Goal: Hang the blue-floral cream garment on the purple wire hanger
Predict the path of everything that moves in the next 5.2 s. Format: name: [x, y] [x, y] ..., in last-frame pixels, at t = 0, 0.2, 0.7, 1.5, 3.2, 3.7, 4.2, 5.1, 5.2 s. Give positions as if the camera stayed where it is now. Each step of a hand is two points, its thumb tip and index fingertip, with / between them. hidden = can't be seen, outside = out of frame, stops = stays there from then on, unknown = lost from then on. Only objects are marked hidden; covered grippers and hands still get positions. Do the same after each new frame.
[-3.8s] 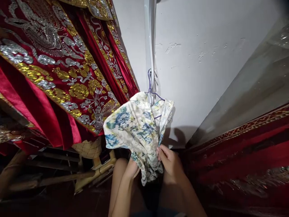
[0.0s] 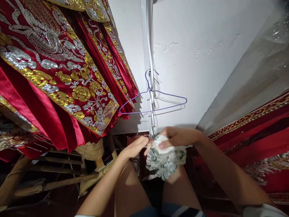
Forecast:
blue-floral cream garment: [165, 158] [164, 158] [158, 142] [152, 136] [153, 163] [141, 169] [149, 126] [147, 129] [148, 129]
purple wire hanger: [152, 99] [152, 99] [152, 99] [157, 99] hidden [154, 131] [156, 93] [155, 100] [155, 100]
right hand: [162, 150]/[169, 152] [166, 148]/[173, 150] [165, 114]/[158, 109] [178, 117]/[173, 104] [156, 154]/[143, 135] [194, 135]/[193, 143] [189, 103]/[182, 107] [166, 146]/[167, 152] [161, 145]/[164, 152]

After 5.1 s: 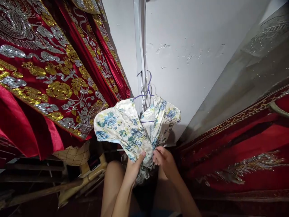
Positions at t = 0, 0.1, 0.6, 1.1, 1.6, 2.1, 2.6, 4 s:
blue-floral cream garment: [138, 131] [138, 131] [139, 134] [146, 128] [147, 124] [148, 129] [158, 128] [145, 146]
purple wire hanger: [145, 102] [146, 102] [152, 100] stops
left hand: [144, 152]/[140, 144] [146, 153]/[142, 144] [129, 152]/[119, 147] [155, 148]/[156, 153] [152, 144]/[151, 142] [128, 105]/[130, 107] [124, 125]/[126, 125] [121, 147]/[118, 155]
right hand: [156, 150]/[156, 156] [151, 148]/[154, 156] [152, 150]/[154, 160] [158, 131]/[158, 138] [155, 114]/[153, 120] [153, 124]/[154, 131] [155, 144]/[158, 153] [152, 112]/[149, 106]

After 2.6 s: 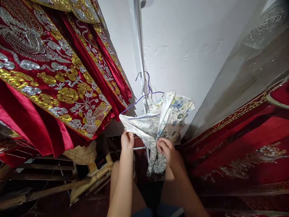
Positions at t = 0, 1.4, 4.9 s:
blue-floral cream garment: [159, 125] [147, 144] [129, 130]
left hand: [127, 124]/[128, 124] [125, 145]/[122, 152] unknown
right hand: [157, 141]/[160, 149] [152, 110]/[150, 105] [194, 174]/[173, 165]

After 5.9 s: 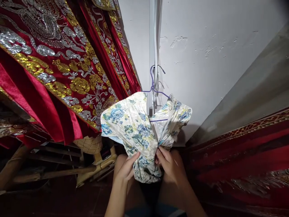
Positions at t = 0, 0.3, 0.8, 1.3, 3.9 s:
blue-floral cream garment: [144, 131] [146, 129] [146, 131] [163, 125] [164, 145]
left hand: [140, 150]/[142, 146] [146, 151]/[144, 145] [135, 146]/[131, 143] [156, 155]/[156, 160] [162, 134]/[164, 136]
right hand: [155, 150]/[156, 158] [158, 153]/[160, 161] [161, 154]/[166, 165] [155, 151]/[157, 158] [169, 132]/[158, 137]

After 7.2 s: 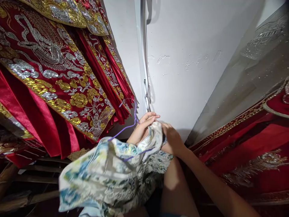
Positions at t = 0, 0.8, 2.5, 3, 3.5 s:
blue-floral cream garment: [117, 172] [145, 134] [150, 132] [155, 132] [159, 151]
purple wire hanger: [133, 136] [147, 108] [150, 106] stops
left hand: [153, 115]/[154, 114] [145, 151]/[142, 144] [142, 110]/[144, 111] [130, 128]/[130, 131] [156, 138]/[153, 126]
right hand: [157, 141]/[155, 124] [160, 146]/[160, 147] [155, 123]/[155, 129] [156, 145]/[157, 152] [162, 133]/[156, 135]

